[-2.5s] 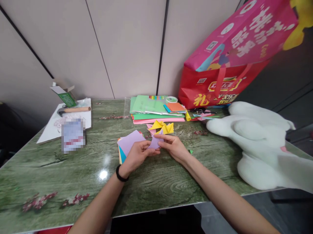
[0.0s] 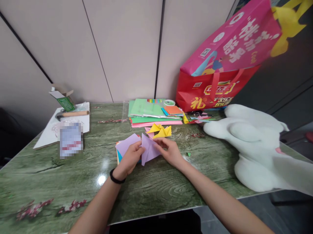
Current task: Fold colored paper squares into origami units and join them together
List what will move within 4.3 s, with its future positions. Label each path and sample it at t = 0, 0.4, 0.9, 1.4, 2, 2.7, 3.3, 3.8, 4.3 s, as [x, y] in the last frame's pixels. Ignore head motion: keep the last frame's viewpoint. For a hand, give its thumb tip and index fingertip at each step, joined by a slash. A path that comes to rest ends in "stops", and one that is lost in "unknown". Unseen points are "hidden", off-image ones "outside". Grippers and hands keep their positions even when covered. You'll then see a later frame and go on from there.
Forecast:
folded purple origami unit: [149, 149] [148, 151] [148, 151] [149, 154] [148, 152] [144, 149] [142, 149] [145, 150] [147, 150]
left hand: [150, 149]/[151, 147] [149, 145]/[148, 145] [150, 147]/[149, 146] [152, 150]/[149, 146] [154, 150]/[155, 148] [151, 151]/[150, 146] [150, 147]/[150, 153] [153, 147]/[151, 153] [155, 149]/[156, 154]
right hand: [154, 146]/[153, 142] [157, 144]/[152, 146] [158, 150]/[152, 145] [157, 151]/[151, 148] [155, 149]/[154, 147] [154, 145]/[153, 142] [151, 150]/[149, 145] stops

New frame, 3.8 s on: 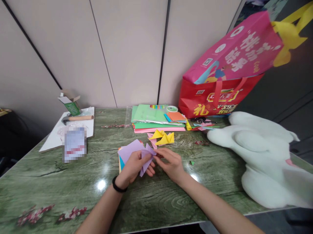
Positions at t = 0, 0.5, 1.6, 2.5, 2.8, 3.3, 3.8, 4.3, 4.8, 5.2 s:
folded purple origami unit: [148, 157] [150, 157] [149, 156] [152, 152] [151, 154] [153, 153] [153, 154] [155, 154] [153, 158] [153, 157]
left hand: [156, 154]/[154, 161] [159, 157]/[158, 162] [158, 160]/[156, 157] [159, 162]/[156, 160] [156, 158]/[153, 162] [157, 158]/[155, 153] [155, 157]/[155, 152] [155, 157]/[155, 155] [153, 154]/[151, 159] [158, 158]/[152, 160]
right hand: [157, 156]/[152, 151] [160, 156]/[154, 151] [159, 156]/[155, 154] [157, 155]/[159, 148] [155, 158]/[154, 154] [156, 157]/[156, 156] [157, 158]/[155, 156] [155, 158]/[156, 160] [152, 162]/[154, 160] [153, 159]/[156, 159]

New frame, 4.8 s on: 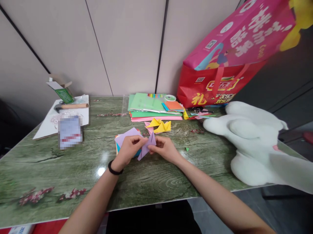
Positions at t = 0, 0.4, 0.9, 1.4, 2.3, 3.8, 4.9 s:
left hand: [149, 140]/[147, 145] [153, 145]/[148, 147] [156, 151]/[150, 151] [153, 145]/[149, 150] [149, 141]/[146, 150] [146, 142]/[148, 142] [151, 144]/[149, 144]
right hand: [147, 148]/[150, 146] [149, 146]/[152, 146] [151, 144]/[153, 146] [153, 138]/[154, 142] [151, 141]/[153, 143] stops

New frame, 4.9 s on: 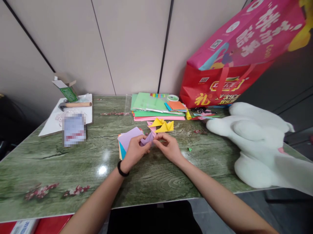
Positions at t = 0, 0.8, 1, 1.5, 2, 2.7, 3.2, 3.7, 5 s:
folded purple origami unit: [148, 140] [151, 145] [143, 137] [136, 131] [123, 129] [134, 135] [136, 132] [142, 134] [148, 135]
left hand: [154, 143]/[152, 144] [157, 148]/[154, 150] [147, 139]/[146, 142] [136, 132]/[137, 133] [129, 128]/[127, 130] [138, 127]/[138, 130] [143, 131]/[141, 133] [149, 136]/[146, 136] [148, 138]/[147, 136]
right hand: [154, 141]/[154, 141] [156, 139]/[157, 135] [151, 149]/[149, 146] [126, 178]/[123, 173] [118, 178]/[115, 181] [118, 171]/[123, 171] unknown

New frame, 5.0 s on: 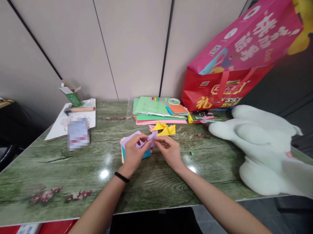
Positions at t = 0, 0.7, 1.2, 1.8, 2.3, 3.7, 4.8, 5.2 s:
folded purple origami unit: [151, 139] [151, 140] [151, 142] [150, 144] [147, 146] [151, 143] [152, 144] [150, 142]
left hand: [150, 142]/[149, 140] [151, 143]/[151, 140] [151, 143]/[152, 141] [153, 143]/[153, 145] [154, 144]/[154, 146] [154, 145]/[151, 149] [151, 146]/[154, 145] [153, 144]/[154, 144]
right hand: [156, 142]/[154, 140] [155, 143]/[157, 140] [154, 145]/[155, 137] [153, 147]/[150, 144] [154, 147]/[149, 146] [153, 144]/[153, 143] [153, 144]/[153, 142] [154, 143]/[154, 139]

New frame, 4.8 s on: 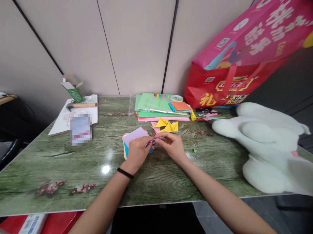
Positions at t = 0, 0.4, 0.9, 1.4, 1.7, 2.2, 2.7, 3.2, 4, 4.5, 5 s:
folded purple origami unit: [155, 140] [152, 138] [153, 145] [154, 144] [157, 146] [160, 146] [158, 147] [154, 135] [171, 120] stops
purple paper square: [134, 137] [134, 137] [134, 137] [134, 137] [134, 137] [134, 137] [134, 137] [134, 137] [142, 135] [140, 134] [145, 131]
left hand: [153, 142]/[156, 141] [155, 140]/[157, 140] [157, 139]/[155, 139] [154, 138]/[153, 134] [153, 136]/[153, 134] [153, 137]/[153, 136] [152, 139]/[153, 127] [143, 132]/[140, 125] [147, 143]/[145, 142] [147, 141]/[142, 145] [144, 133]/[145, 134]
right hand: [155, 140]/[156, 138] [157, 139]/[157, 135] [158, 140]/[155, 139] [159, 140]/[155, 139] [159, 139]/[155, 138] [158, 138]/[158, 136] [156, 140]/[155, 135] [155, 138]/[155, 140] [157, 133]/[156, 137] [156, 137]/[155, 138] [154, 142]/[156, 128]

